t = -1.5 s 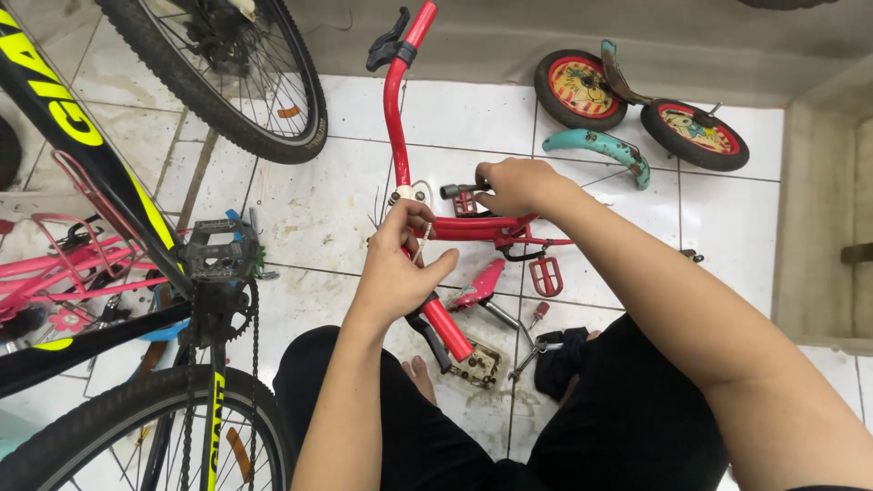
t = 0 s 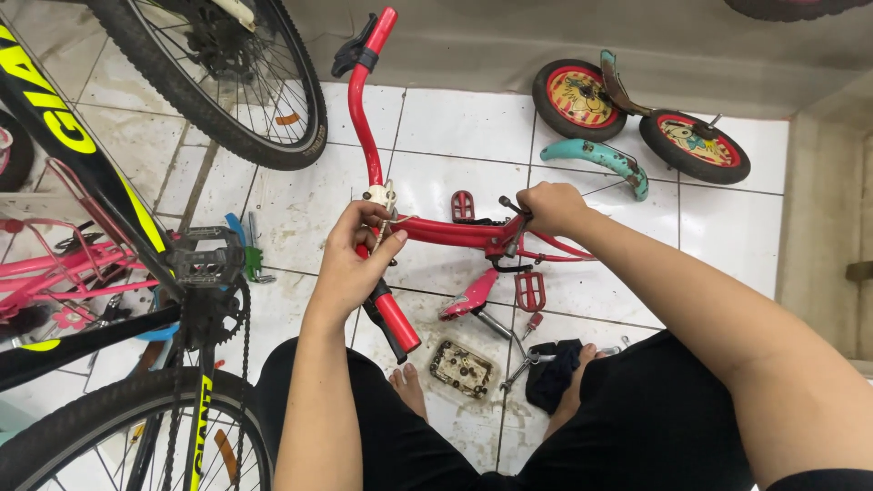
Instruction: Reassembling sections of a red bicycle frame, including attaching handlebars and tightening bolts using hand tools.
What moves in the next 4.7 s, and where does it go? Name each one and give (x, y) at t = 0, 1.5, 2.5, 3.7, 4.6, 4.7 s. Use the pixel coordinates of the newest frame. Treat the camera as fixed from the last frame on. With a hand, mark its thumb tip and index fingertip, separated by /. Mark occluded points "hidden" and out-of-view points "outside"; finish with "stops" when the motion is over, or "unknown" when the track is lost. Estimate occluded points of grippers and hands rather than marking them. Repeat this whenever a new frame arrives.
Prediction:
red child's bicycle frame with handlebars: (447, 235) (483, 228) (478, 220) (460, 222) (469, 224) (469, 223)
dark metal Y-shaped socket wrench: (521, 211) (576, 225) (571, 221) (529, 170) (498, 116) (492, 118)
left hand: (404, 234)/(389, 218) (384, 165)/(357, 167) (342, 133)/(324, 129) (364, 137)/(338, 126) (370, 149)/(350, 142) (369, 149)/(350, 138)
right hand: (528, 228)/(532, 214) (575, 253)/(581, 228) (572, 248)/(578, 224) (521, 184)/(522, 166) (496, 128)/(499, 127) (487, 126)/(498, 129)

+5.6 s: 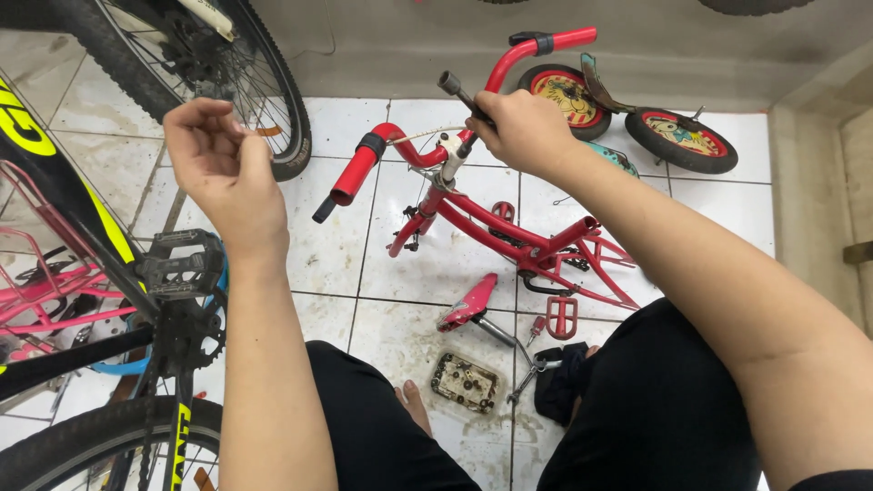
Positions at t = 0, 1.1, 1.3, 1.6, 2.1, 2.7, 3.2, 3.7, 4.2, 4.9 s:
red child's bicycle frame with handlebars: (468, 214) (470, 215) (470, 213) (476, 218) (463, 194) (488, 221) (474, 216) (478, 244) stops
dark metal Y-shaped socket wrench: (476, 110) (474, 111) (471, 108) (463, 113) (459, 110) (458, 115) (469, 131) (503, 143) (495, 151) (473, 157)
left hand: (253, 145)/(225, 109) (267, 142)/(237, 109) (274, 150)/(245, 109) (324, 191)/(349, 125) (525, 273)/(550, 209) (482, 271)/(464, 242) (403, 155)/(394, 165) (309, 135)/(338, 173) (321, 149)/(349, 141) (345, 188)/(360, 166)
right hand: (475, 119)/(486, 120) (475, 125)/(483, 121) (471, 117)/(482, 114) (466, 123)/(479, 121) (460, 118)/(476, 117) (461, 126)/(474, 121) (478, 141)/(488, 132) (498, 153)/(514, 158) (491, 161)/(506, 167) (478, 167)/(487, 158)

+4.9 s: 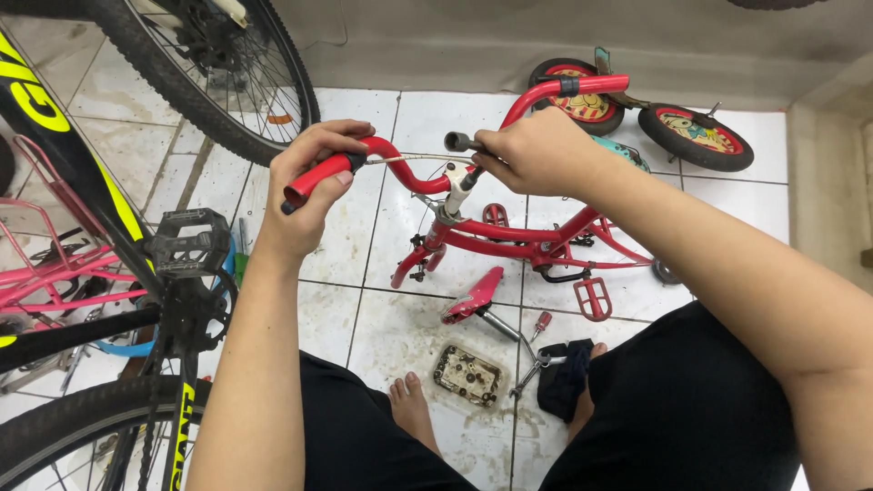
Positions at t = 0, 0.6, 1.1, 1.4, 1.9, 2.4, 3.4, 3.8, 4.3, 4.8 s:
dark metal Y-shaped socket wrench: (482, 149) (478, 158) (496, 141) (496, 149) (479, 120) (490, 125) (475, 121) (480, 123) (511, 132) (518, 133)
left hand: (353, 173)/(369, 153) (352, 173)/(367, 152) (370, 190)/(372, 141) (367, 184)/(373, 139) (370, 176)/(374, 133) (355, 180)/(364, 144) (353, 191)/(365, 149) (355, 193)/(368, 150) (355, 187)/(368, 144) (354, 181)/(369, 141)
right hand: (486, 158)/(495, 150) (486, 162)/(490, 148) (486, 159)/(502, 145) (483, 164)/(492, 143) (474, 125)/(501, 123) (482, 140)/(487, 118) (477, 133)/(487, 111) (479, 139)/(496, 122) (522, 138)/(508, 135) (533, 145)/(511, 147)

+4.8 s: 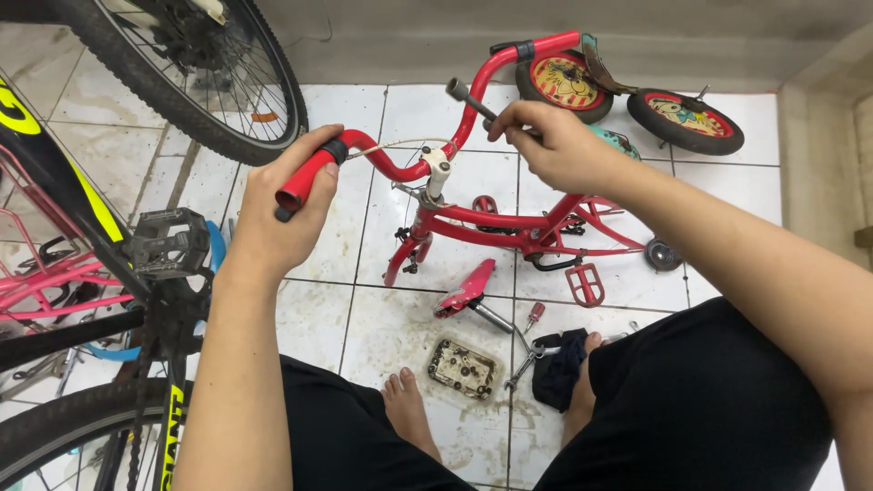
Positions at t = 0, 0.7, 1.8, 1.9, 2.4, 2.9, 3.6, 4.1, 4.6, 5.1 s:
dark metal Y-shaped socket wrench: (498, 120) (473, 141) (462, 121) (461, 121) (465, 114) (496, 123) (479, 122) (476, 108) (528, 156) (512, 146)
left hand: (330, 172)/(344, 132) (329, 174)/(341, 134) (336, 182)/(347, 140) (336, 180)/(348, 139) (339, 174)/(348, 132) (345, 171)/(351, 133) (328, 155)/(343, 123) (337, 155)/(349, 122) (339, 167)/(353, 128) (338, 172)/(351, 134)
right hand: (514, 132)/(492, 135) (499, 154)/(483, 163) (469, 153)/(463, 140) (462, 159)/(464, 138) (464, 158)/(472, 136) (479, 162)/(486, 142) (475, 148)/(462, 122) (469, 137)/(479, 129) (536, 174)/(522, 144) (500, 153)/(505, 152)

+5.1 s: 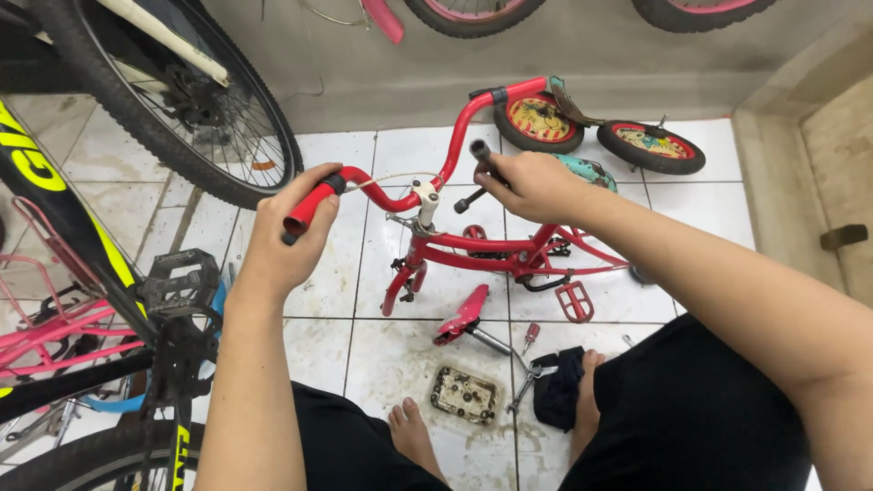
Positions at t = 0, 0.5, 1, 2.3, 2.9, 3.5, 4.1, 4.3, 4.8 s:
red child's bicycle frame with handlebars: (458, 243) (456, 239) (448, 236) (441, 248) (431, 244) (434, 248) (431, 239) (433, 235) (450, 241)
dark metal Y-shaped socket wrench: (491, 173) (461, 155) (434, 146) (442, 146) (450, 122) (472, 159) (425, 147) (431, 142) (441, 153)
right hand: (480, 180)/(486, 179) (452, 160)/(465, 165) (439, 164)/(449, 153) (445, 170)/(446, 144) (444, 160)/(463, 133) (470, 172)/(470, 165) (439, 172)/(435, 145) (434, 165)/(443, 129) (442, 167)/(440, 139)

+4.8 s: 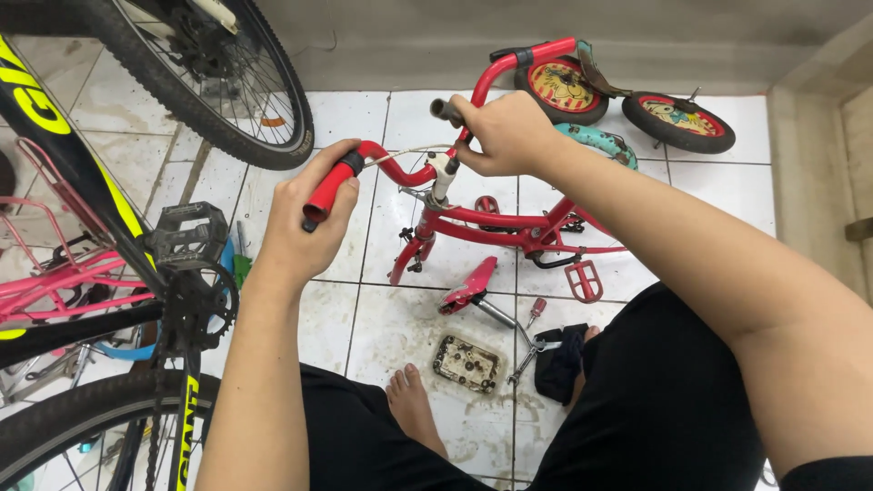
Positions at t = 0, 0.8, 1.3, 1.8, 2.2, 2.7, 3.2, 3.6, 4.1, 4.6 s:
red child's bicycle frame with handlebars: (471, 218) (460, 227) (458, 218) (451, 220) (450, 230) (449, 223) (446, 219) (441, 218) (437, 218) (445, 227)
dark metal Y-shaped socket wrench: (462, 125) (463, 103) (463, 120) (430, 115) (486, 133) (493, 135) (462, 118) (451, 100) (457, 110) (511, 155)
left hand: (350, 186)/(358, 147) (352, 191)/(356, 152) (359, 188)/(358, 146) (359, 184)/(355, 142) (347, 186)/(347, 142) (350, 189)/(348, 147) (355, 193)/(350, 149) (355, 192)/(348, 146) (353, 190)/(345, 144) (337, 181)/(339, 141)
right hand: (462, 140)/(462, 111) (461, 133)/(476, 94) (463, 142)/(454, 110) (447, 143)/(447, 106) (494, 153)/(482, 148) (489, 151)/(478, 128) (473, 138)/(453, 122) (459, 129)/(446, 109) (448, 134)/(458, 123) (516, 165)/(501, 148)

